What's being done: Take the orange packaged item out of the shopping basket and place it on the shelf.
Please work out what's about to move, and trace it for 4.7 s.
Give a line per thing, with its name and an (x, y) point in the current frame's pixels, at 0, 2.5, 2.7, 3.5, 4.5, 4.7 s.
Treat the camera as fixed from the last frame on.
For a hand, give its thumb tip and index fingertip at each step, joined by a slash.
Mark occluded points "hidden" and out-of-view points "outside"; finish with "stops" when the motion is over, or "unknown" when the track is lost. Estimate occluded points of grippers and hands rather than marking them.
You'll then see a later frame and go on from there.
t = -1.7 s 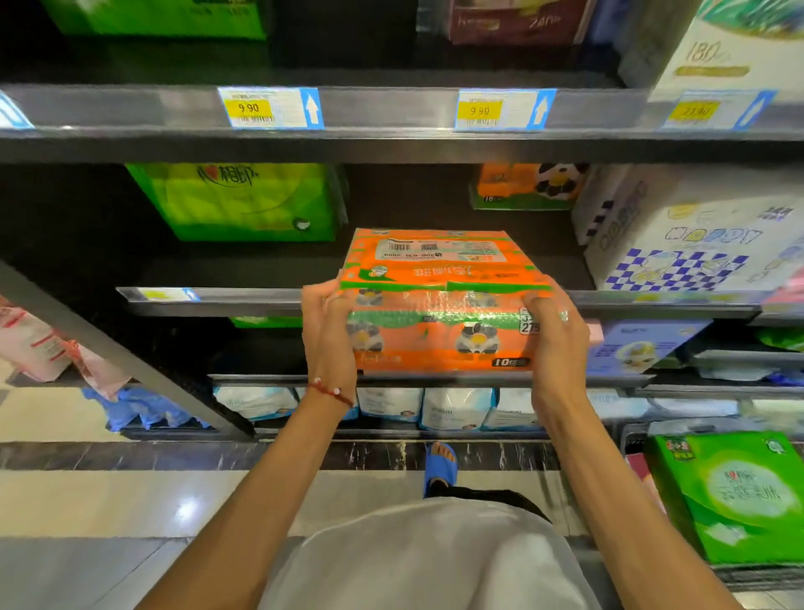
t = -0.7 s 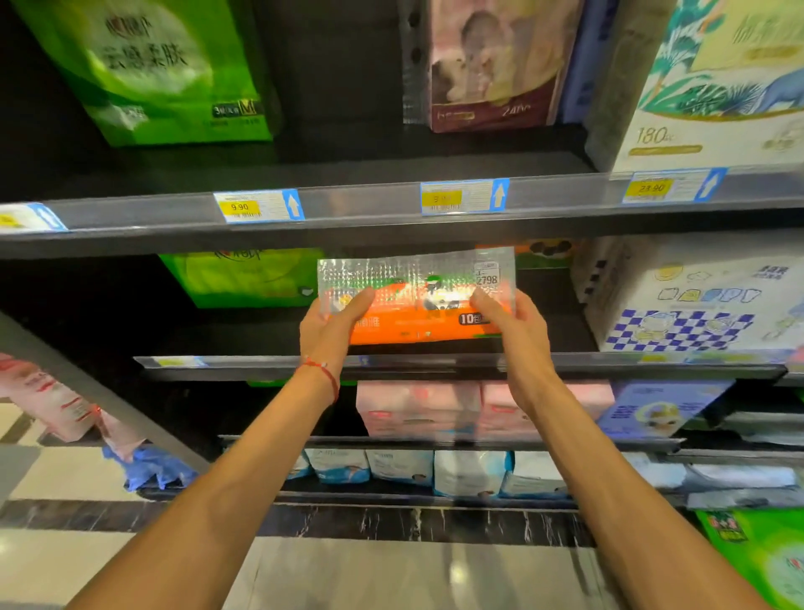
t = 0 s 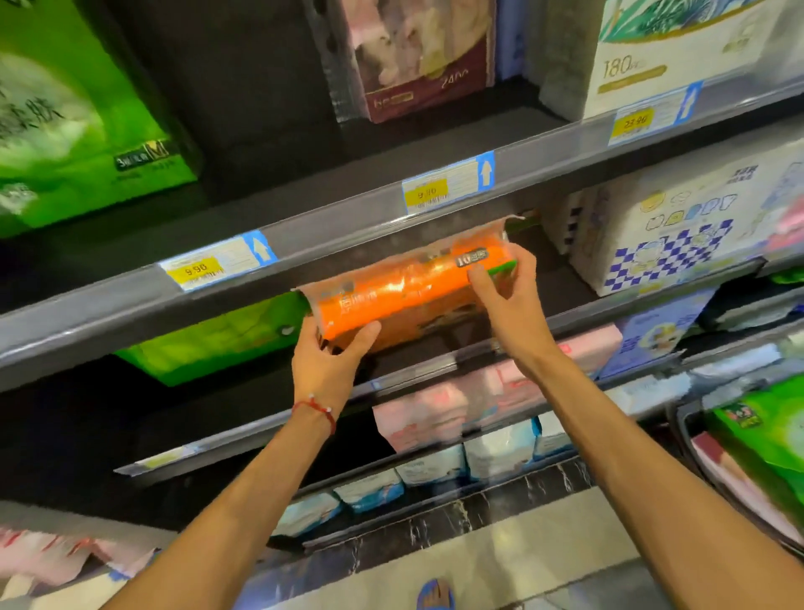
orange panda tissue pack: (412, 287) (365, 190) (369, 202) (383, 226) stops
right hand: (472, 275)/(494, 247) (421, 259)/(435, 229) (415, 283)/(425, 252) (442, 456)/(463, 417) outside outside

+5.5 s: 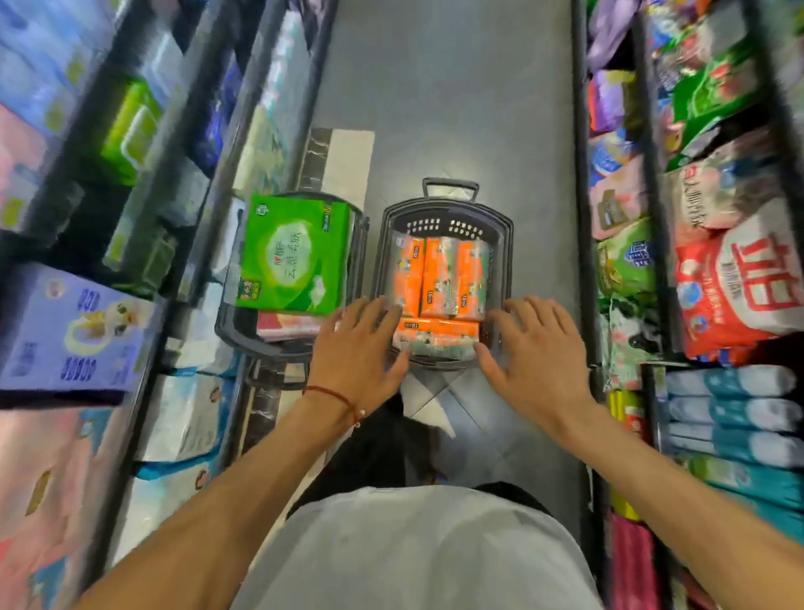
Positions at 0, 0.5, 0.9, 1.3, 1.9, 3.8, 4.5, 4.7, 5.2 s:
orange panda tissue pack: (472, 279) (472, 279) (472, 279) (472, 279) (470, 273) (511, 243) (512, 248) (505, 269) (484, 409)
left hand: (407, 351)/(391, 314) (446, 228)/(434, 210) (436, 257)/(425, 242) (438, 280)/(427, 252) (439, 288)/(426, 258) (517, 266)/(497, 246) (499, 299)/(487, 259) (502, 303)/(418, 224) (482, 402)/(287, 382)
right hand: (482, 341)/(501, 319) (485, 259)/(499, 254) (477, 266)/(480, 262) (470, 277)/(484, 284) (467, 275)/(471, 284) (514, 243)/(520, 253) (551, 237)/(535, 242) (538, 249)/(526, 259) (641, 358)/(521, 315)

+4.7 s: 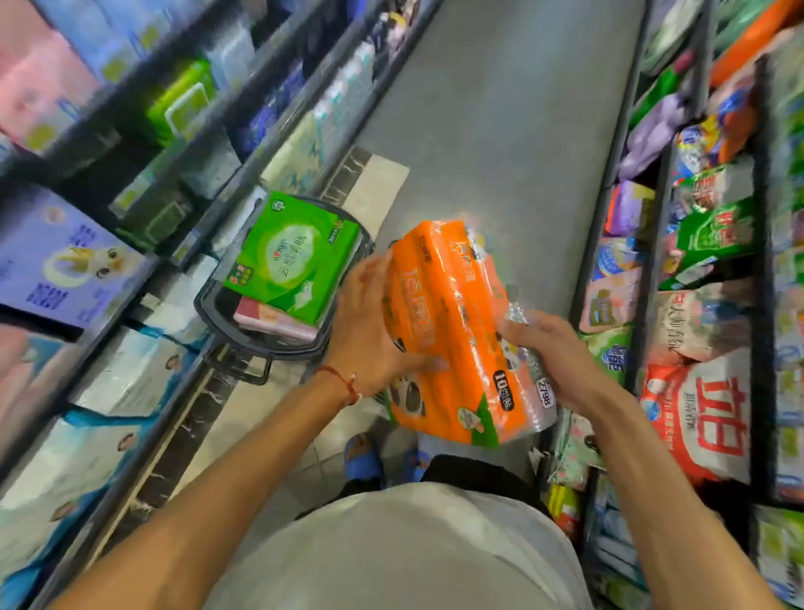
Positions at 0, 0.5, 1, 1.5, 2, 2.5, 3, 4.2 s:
orange panda tissue pack: (462, 333) (393, 492) outside outside outside outside outside outside
left hand: (449, 364)/(399, 267) (384, 453)/(217, 376) outside outside outside outside outside outside
right hand: (494, 325)/(483, 331) (526, 457)/(447, 382) outside/(225, 509) outside outside outside outside outside

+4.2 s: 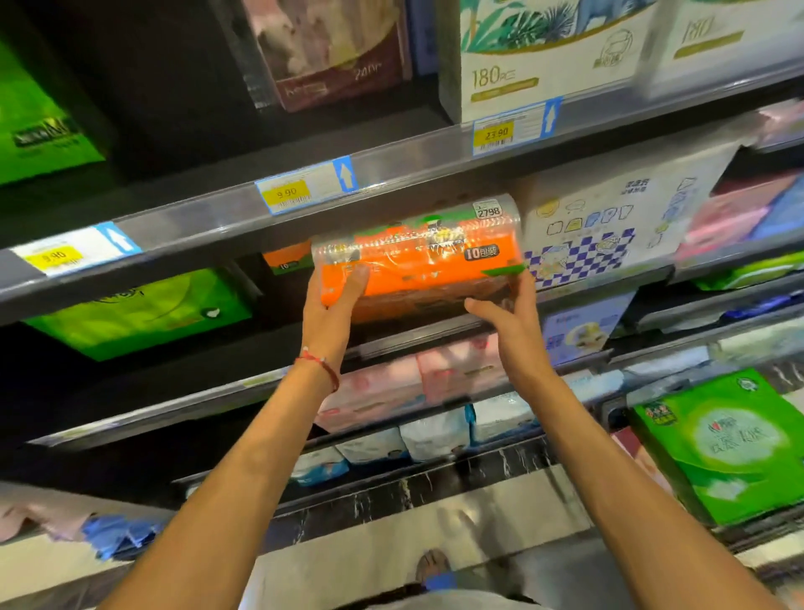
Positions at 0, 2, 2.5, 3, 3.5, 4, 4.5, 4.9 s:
orange panda tissue pack: (418, 262) (428, 200) (419, 178) (421, 188) (425, 215) (425, 215) hidden hidden
right hand: (459, 306)/(496, 257) (425, 274)/(453, 249) (438, 275)/(451, 271) (454, 265)/(460, 260) (470, 379)/(492, 361) (643, 527)/(687, 510) outside outside

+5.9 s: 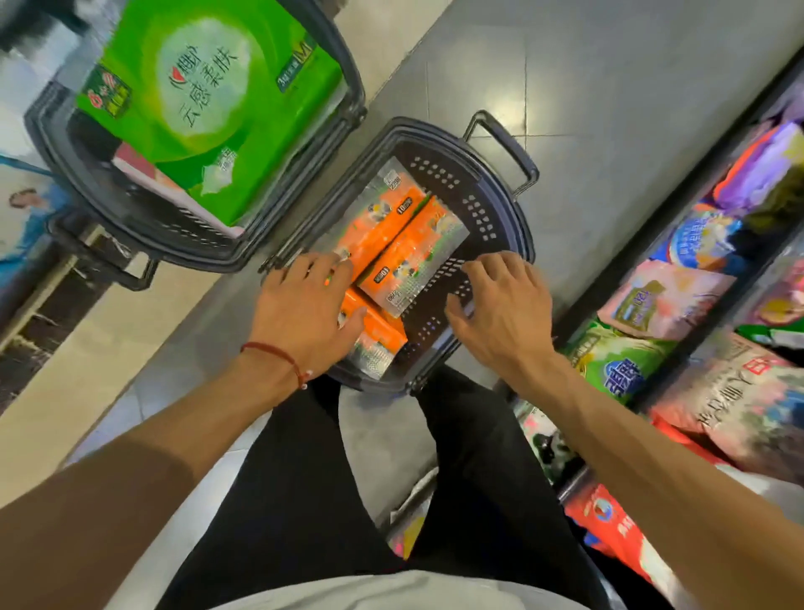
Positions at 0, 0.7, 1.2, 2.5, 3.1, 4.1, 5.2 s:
orange panda tissue pack: (413, 257) (413, 257) (409, 254) (366, 333) (292, 361) hidden hidden
left hand: (360, 311)/(344, 270) (400, 282)/(385, 280) (408, 266)/(382, 285) (353, 370)/(297, 372) (265, 405)/(224, 375) unknown
right hand: (451, 294)/(471, 276) (441, 241)/(445, 213) (427, 244)/(435, 219) (412, 325)/(423, 271) (365, 365)/(350, 312) unknown

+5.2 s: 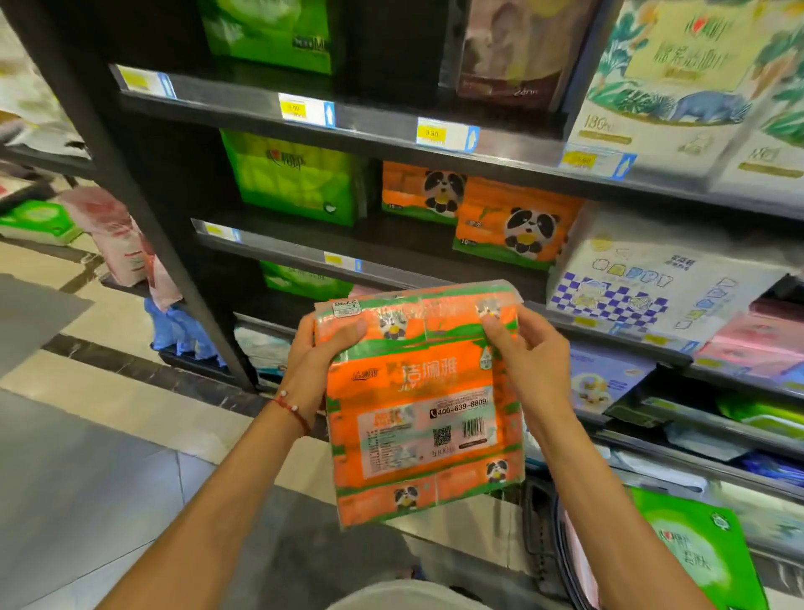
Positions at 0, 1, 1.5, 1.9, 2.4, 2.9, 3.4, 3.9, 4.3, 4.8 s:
orange panda tissue pack: (425, 402) (385, 307) (397, 312) (402, 319) (401, 325) (376, 348) (330, 379) (325, 386) (328, 326) (360, 246)
left hand: (370, 327)/(349, 314) (376, 260)/(381, 235) (390, 263)/(400, 266) unknown
right hand: (485, 319)/(494, 309) (390, 281)/(402, 271) (400, 261)/(420, 270) (386, 310)/(434, 276) (434, 318)/(457, 293) (430, 310)/(432, 306) (411, 338)/(396, 345) (371, 361)/(385, 379) (388, 312)/(405, 316) (411, 247)/(424, 243)

